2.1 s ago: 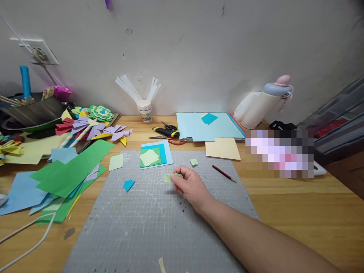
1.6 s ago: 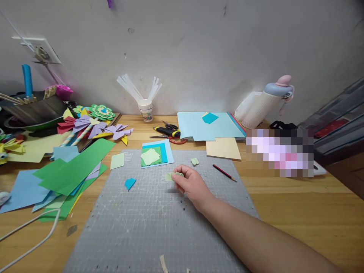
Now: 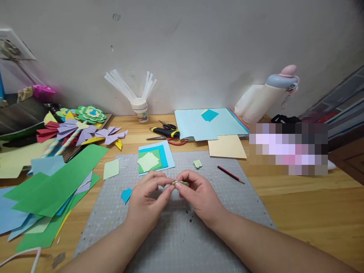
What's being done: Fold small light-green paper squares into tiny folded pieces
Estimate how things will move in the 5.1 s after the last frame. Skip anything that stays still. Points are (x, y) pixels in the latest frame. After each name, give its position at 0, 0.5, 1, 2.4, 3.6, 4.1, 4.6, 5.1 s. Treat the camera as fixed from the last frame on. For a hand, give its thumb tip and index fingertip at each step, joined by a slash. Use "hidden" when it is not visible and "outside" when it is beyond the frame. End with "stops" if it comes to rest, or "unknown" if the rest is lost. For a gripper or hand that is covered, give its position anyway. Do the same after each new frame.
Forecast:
left hand: (171, 187)/(175, 184) (170, 186)/(171, 187) (169, 186)/(171, 189) (170, 184)/(171, 185) (170, 185)/(173, 189) (169, 190)/(176, 188) (173, 181)/(171, 187) (173, 182)/(169, 191)
right hand: (176, 184)/(178, 186) (175, 185)/(177, 188) (175, 187)/(177, 189) (175, 184)/(177, 186) (175, 185)/(178, 188) (179, 176)/(181, 186) (178, 178)/(180, 187) (174, 185)/(175, 189)

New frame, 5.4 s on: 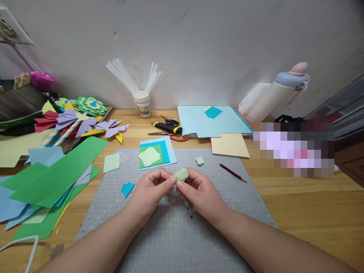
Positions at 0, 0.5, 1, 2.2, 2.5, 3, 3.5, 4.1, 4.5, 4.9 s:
light-green folded paper piece: (181, 175) (178, 172) (176, 172) (179, 175) (175, 175) (176, 174) (175, 182) (174, 179) stops
left hand: (177, 179)/(170, 187) (175, 177)/(170, 185) (179, 179)/(170, 186) (171, 186)/(177, 177) (170, 182)/(175, 183) (175, 176)/(168, 171) (179, 179)/(174, 183) (175, 178)/(171, 180) (178, 178)/(173, 179) (179, 179)/(172, 180)
right hand: (177, 182)/(177, 186) (176, 183)/(176, 184) (178, 181)/(183, 186) (181, 180)/(190, 185) (179, 179)/(185, 185) (180, 175)/(182, 178) (179, 179)/(182, 185) (181, 179)/(180, 178) (180, 182)/(177, 182) (178, 181)/(177, 184)

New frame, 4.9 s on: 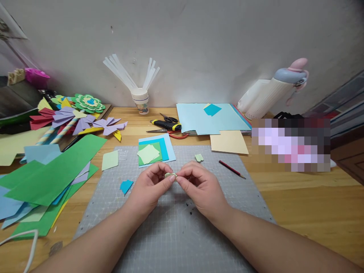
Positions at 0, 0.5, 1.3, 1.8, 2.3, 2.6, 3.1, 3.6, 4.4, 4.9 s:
left hand: (178, 175)/(171, 176) (173, 175)/(170, 178) (169, 169)/(170, 170) (175, 174)/(170, 180) (176, 176)/(170, 182) (179, 176)/(172, 180) (175, 173)/(171, 178) (182, 181)/(175, 188) (176, 172)/(173, 180) (176, 173)/(171, 181)
right hand: (177, 177)/(176, 181) (183, 173)/(180, 170) (180, 173)/(185, 183) (178, 173)/(181, 182) (179, 173)/(182, 184) (179, 174)/(182, 183) (177, 178)/(179, 188) (177, 177)/(181, 185) (179, 172)/(182, 180) (180, 171)/(183, 182)

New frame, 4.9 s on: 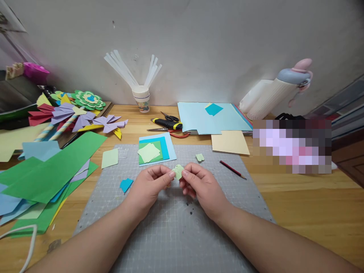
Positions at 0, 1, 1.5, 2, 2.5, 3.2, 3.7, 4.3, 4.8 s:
light-green folded paper piece: (178, 171) (177, 175) (177, 172) (175, 174) (178, 171) (178, 174) (180, 173) (178, 178) (178, 184)
left hand: (177, 172)/(172, 180) (175, 173)/(168, 182) (178, 174)/(172, 178) (178, 175)/(173, 179) (181, 175)/(173, 180) (180, 175)/(173, 180) (183, 180)/(176, 179) (180, 177)/(173, 182) (179, 177)/(172, 185)
right hand: (181, 170)/(184, 181) (178, 176)/(183, 185) (178, 176)/(183, 186) (175, 179)/(180, 187) (180, 173)/(185, 181) (177, 177)/(180, 182) (179, 172)/(183, 178) (176, 180)/(182, 186) (176, 183)/(182, 188)

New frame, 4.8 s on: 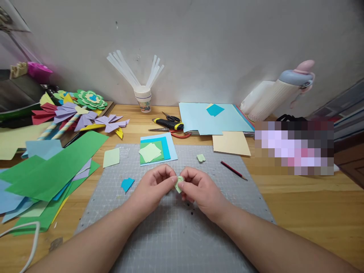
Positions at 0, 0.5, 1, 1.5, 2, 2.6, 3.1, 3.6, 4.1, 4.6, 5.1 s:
light-green folded paper piece: (179, 184) (180, 182) (180, 184) (181, 182) (180, 183) (182, 176) (181, 175) (177, 169) (180, 173) (175, 168) (199, 150)
left hand: (180, 177)/(173, 185) (179, 176)/(174, 188) (179, 181)/(174, 191) (180, 179)/(176, 188) (180, 180)/(173, 187) (182, 177)/(175, 186) (179, 178)/(175, 177) (173, 171)/(169, 172) (182, 175)/(176, 177) (175, 170)/(169, 178) (151, 158)/(150, 156)
right hand: (178, 183)/(184, 188) (180, 181)/(184, 184) (180, 184)/(182, 187) (179, 182)/(184, 186) (179, 183)/(184, 188) (181, 174)/(185, 181) (179, 174)/(185, 182) (187, 167)/(184, 174) (181, 173)/(184, 181) (184, 169)/(183, 172) (204, 150)/(203, 154)

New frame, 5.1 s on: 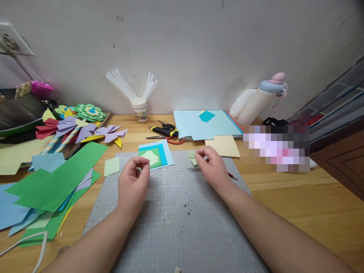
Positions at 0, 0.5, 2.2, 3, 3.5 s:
light-green folded paper piece: (193, 155) (190, 156) (187, 162) stops
small light-green paper square: (150, 158) (148, 160) (149, 160) (173, 167) (177, 174)
left hand: (149, 165)/(149, 164) (149, 162)/(144, 156) (146, 171)/(150, 167) (164, 174)/(164, 177) (168, 176)/(168, 179)
right hand: (197, 155)/(196, 159) (196, 154)/(195, 158) (176, 237)/(158, 228) (181, 166)/(172, 167) (179, 170)/(171, 166)

